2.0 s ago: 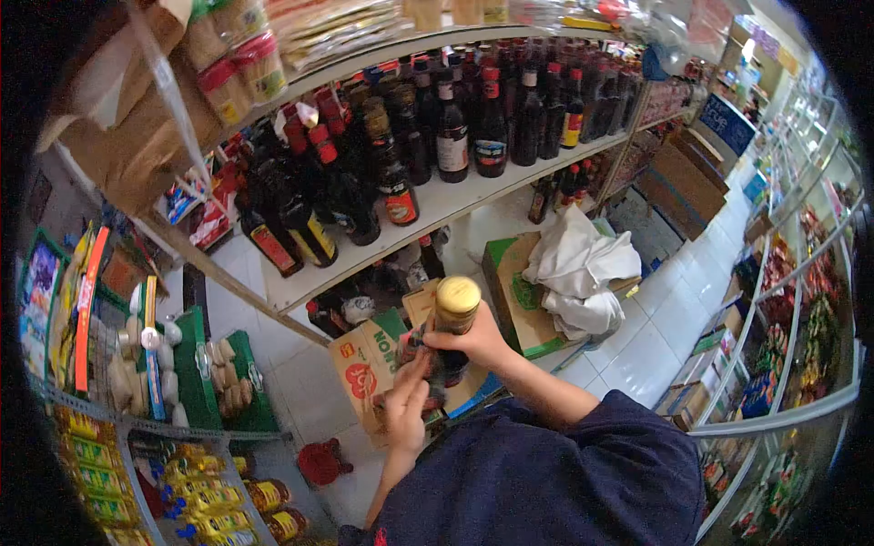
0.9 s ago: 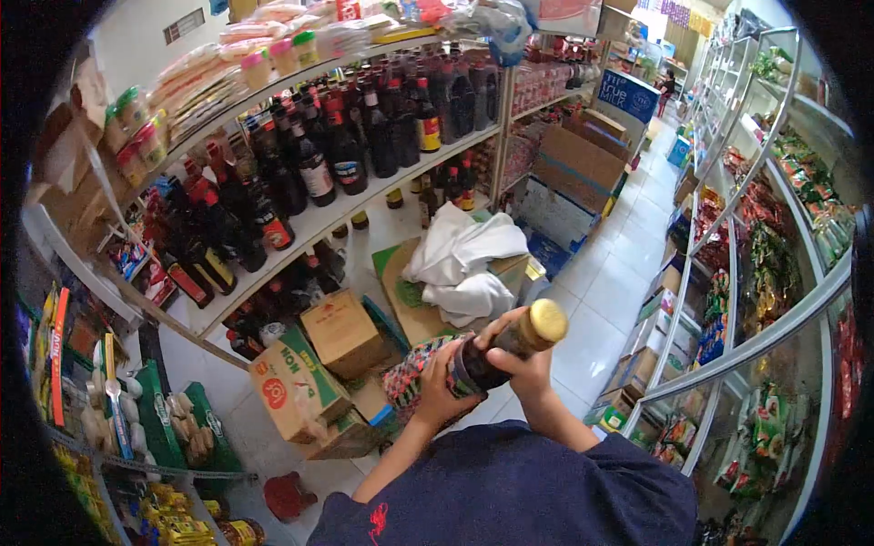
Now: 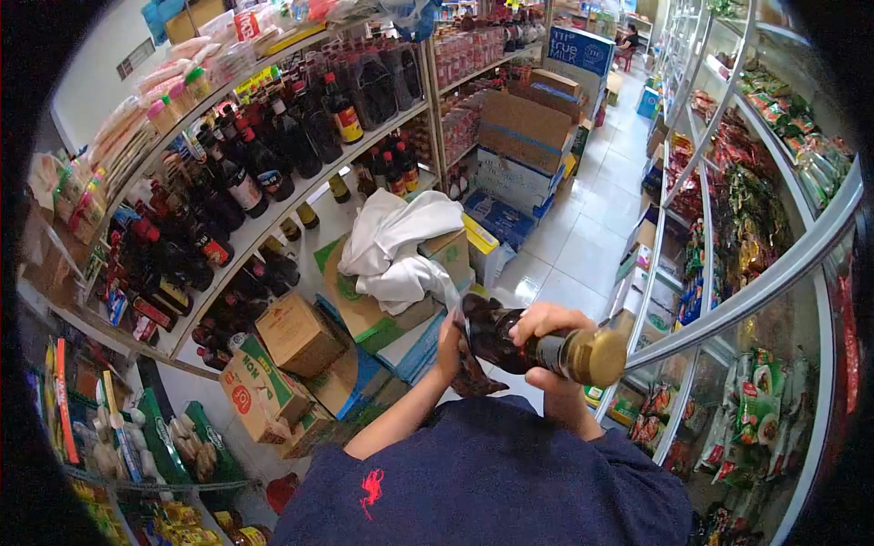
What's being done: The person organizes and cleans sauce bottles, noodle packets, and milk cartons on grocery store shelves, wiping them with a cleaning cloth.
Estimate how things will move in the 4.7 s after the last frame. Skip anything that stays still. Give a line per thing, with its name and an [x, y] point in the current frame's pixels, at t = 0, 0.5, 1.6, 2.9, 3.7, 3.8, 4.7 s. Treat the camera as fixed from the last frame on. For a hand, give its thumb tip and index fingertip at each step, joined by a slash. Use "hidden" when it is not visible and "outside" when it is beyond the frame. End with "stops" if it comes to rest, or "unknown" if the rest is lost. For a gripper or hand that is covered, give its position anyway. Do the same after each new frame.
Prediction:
dark sauce bottle with gold cap: [530, 343] [472, 324] [508, 362] [496, 356] [483, 333] [468, 330] [427, 332]
red and grey patterned cleaning cloth: [471, 366] [431, 374] [480, 367] [478, 318] [449, 313] [438, 303] [445, 302]
left hand: [460, 321]/[476, 304] [397, 317]/[452, 319] [512, 391]/[508, 330] [495, 377]/[494, 324] [482, 385]/[469, 314] [468, 383]/[463, 314] [434, 361]/[424, 313]
right hand: [520, 374]/[539, 333] [615, 297]/[596, 264] [511, 382]/[520, 334] [479, 347]/[491, 321] [537, 325]/[474, 276] [491, 299]/[468, 270] [434, 310]/[430, 292]

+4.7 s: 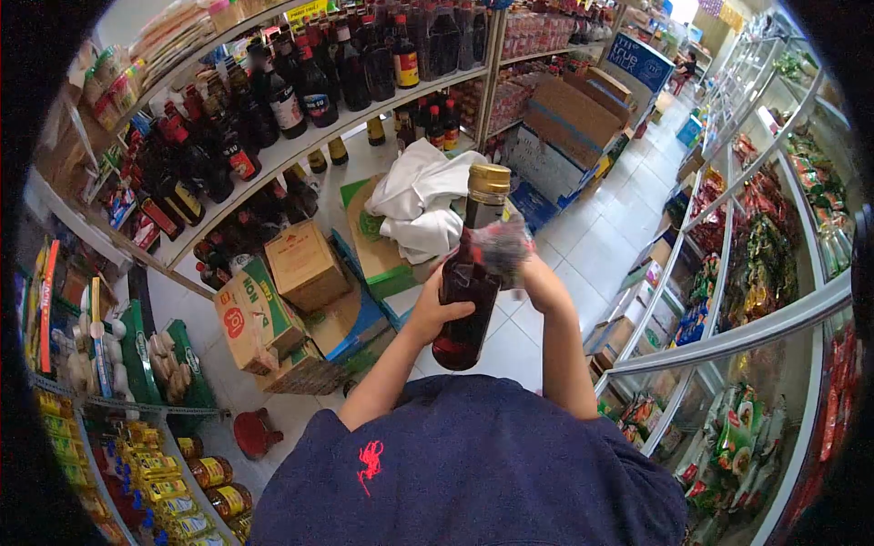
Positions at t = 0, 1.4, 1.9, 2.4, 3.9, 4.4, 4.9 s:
dark sauce bottle with gold cap: [470, 280] [512, 304] [503, 293] [485, 269] [457, 285] [303, 197] [259, 122]
red and grey patterned cleaning cloth: [500, 253] [495, 264] [485, 238] [457, 233] [510, 226] [471, 332] [418, 308]
left hand: [473, 310]/[468, 261] [459, 328]/[520, 303] [482, 329]/[484, 281] [492, 298]/[469, 266] [460, 343]/[438, 276] [355, 243]/[301, 201] [289, 146]/[254, 131]
right hand: [491, 257]/[483, 241] [542, 253]/[498, 160] [501, 244]/[511, 154] [466, 229]/[520, 156] [491, 183]/[486, 192] [474, 300]/[475, 306] [436, 280]/[438, 285]

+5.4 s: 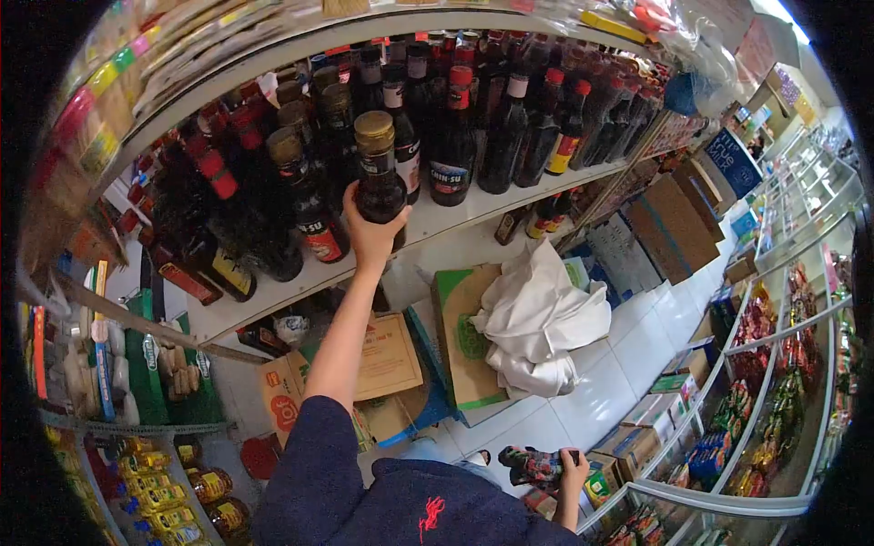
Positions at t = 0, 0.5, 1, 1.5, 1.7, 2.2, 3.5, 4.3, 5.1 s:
red and grey patterned cleaning cloth: [534, 467] [536, 462] [533, 440] [575, 478] [616, 497] outside [681, 544] outside outside
left hand: [408, 207]/[356, 182] [393, 192]/[345, 179] [392, 191]/[339, 176] [487, 322]/[465, 290] [600, 481]/[617, 451] [670, 545]/[678, 542] [677, 528]/[693, 526] [683, 525]/[694, 526] [685, 524]/[693, 525]
right hand: [565, 451]/[562, 455] [564, 447]/[562, 449] [562, 426]/[558, 428] [599, 461]/[593, 461] [641, 479]/[634, 477] outside [682, 544]/outside outside outside

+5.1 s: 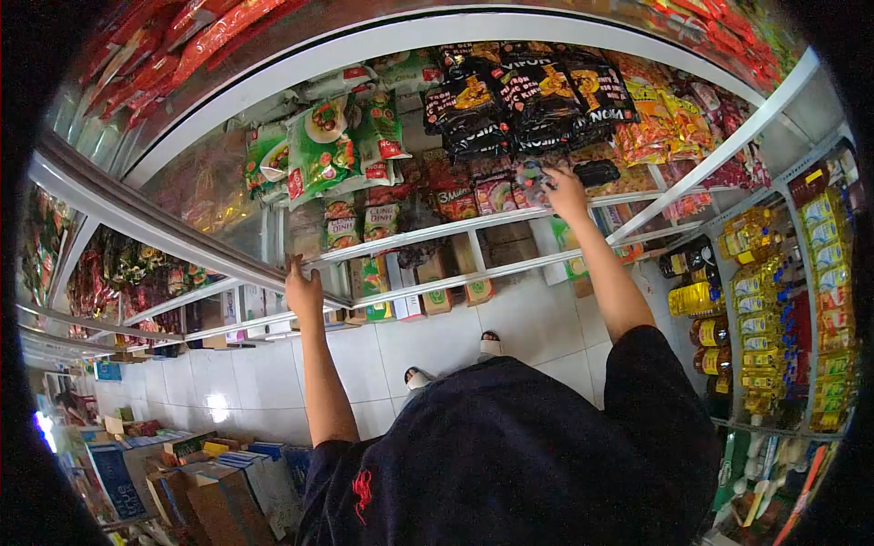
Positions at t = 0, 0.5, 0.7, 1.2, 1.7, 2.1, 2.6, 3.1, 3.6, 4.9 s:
red and grey patterned cleaning cloth: [538, 182] [513, 189] [484, 191] [428, 192] [423, 178] [423, 181] [423, 185] [424, 189] [359, 231] [416, 210]
left hand: [312, 272]/[299, 256] [310, 271]/[299, 256] [312, 271]/[300, 256] [317, 268]/[299, 251] [355, 246]/[330, 224] [355, 247]/[336, 233] [363, 246]/[334, 224] [370, 250]/[340, 230] [363, 237]/[351, 237] [447, 227]/[430, 216]
right hand: [544, 187]/[543, 169] [523, 194]/[523, 178] [493, 201]/[493, 180] [430, 209]/[427, 178] [410, 192]/[417, 169] [401, 173]/[413, 169] [417, 143]/[414, 142] [427, 218]/[425, 195] [453, 188]/[450, 190] [452, 208]/[449, 199]

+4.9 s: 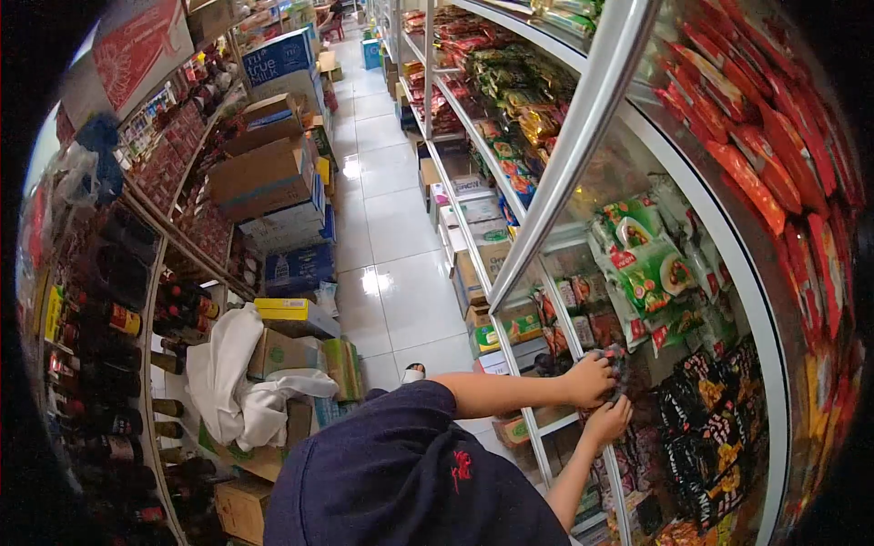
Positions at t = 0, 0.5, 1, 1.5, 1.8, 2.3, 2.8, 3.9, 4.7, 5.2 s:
red and grey patterned cleaning cloth: [610, 371] [589, 316] [486, 215] [527, 168] [500, 131] [506, 143] [532, 182] [483, 107] [454, 72] [457, 74]
left hand: [599, 402]/[606, 385] [583, 331]/[581, 316] [490, 207]/[482, 212] [523, 181]/[534, 168] [504, 139]/[502, 132] [511, 148]/[512, 139] [532, 191]/[538, 184] [483, 112]/[486, 109] [457, 74]/[458, 72] [451, 67]/[455, 69]
right hand: [614, 402]/[620, 397] [617, 396]/[617, 396] [531, 324]/[530, 320] [493, 203]/[523, 192] [498, 216]/[527, 200] [497, 218]/[522, 197] [498, 216]/[521, 198] [482, 128]/[487, 123] [441, 86]/[446, 86] [449, 81]/[450, 78]

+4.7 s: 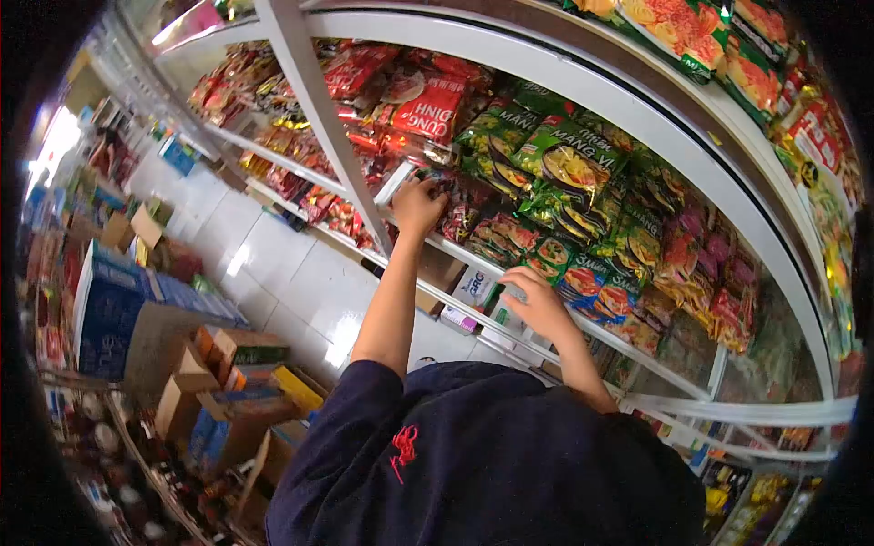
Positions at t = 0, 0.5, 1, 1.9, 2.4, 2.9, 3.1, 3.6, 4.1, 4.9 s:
red and grey patterned cleaning cloth: [432, 192] [461, 207] [699, 348] [700, 351] [644, 325] [662, 396] [651, 363] [615, 346] [694, 368] [679, 347]
left hand: [447, 197]/[437, 185] [437, 197]/[435, 188] [505, 243]/[494, 210] [499, 242]/[491, 210] [557, 287]/[573, 261] [596, 300]/[597, 272] stops
right hand: [506, 294]/[506, 281] [459, 234]/[452, 222] [679, 356]/[685, 354] [691, 354]/[711, 351] [634, 341]/[644, 334] [679, 396]/[683, 385] [665, 380]/[670, 361] [636, 354]/[636, 333] [691, 373]/[691, 361] [692, 319]/[690, 309]

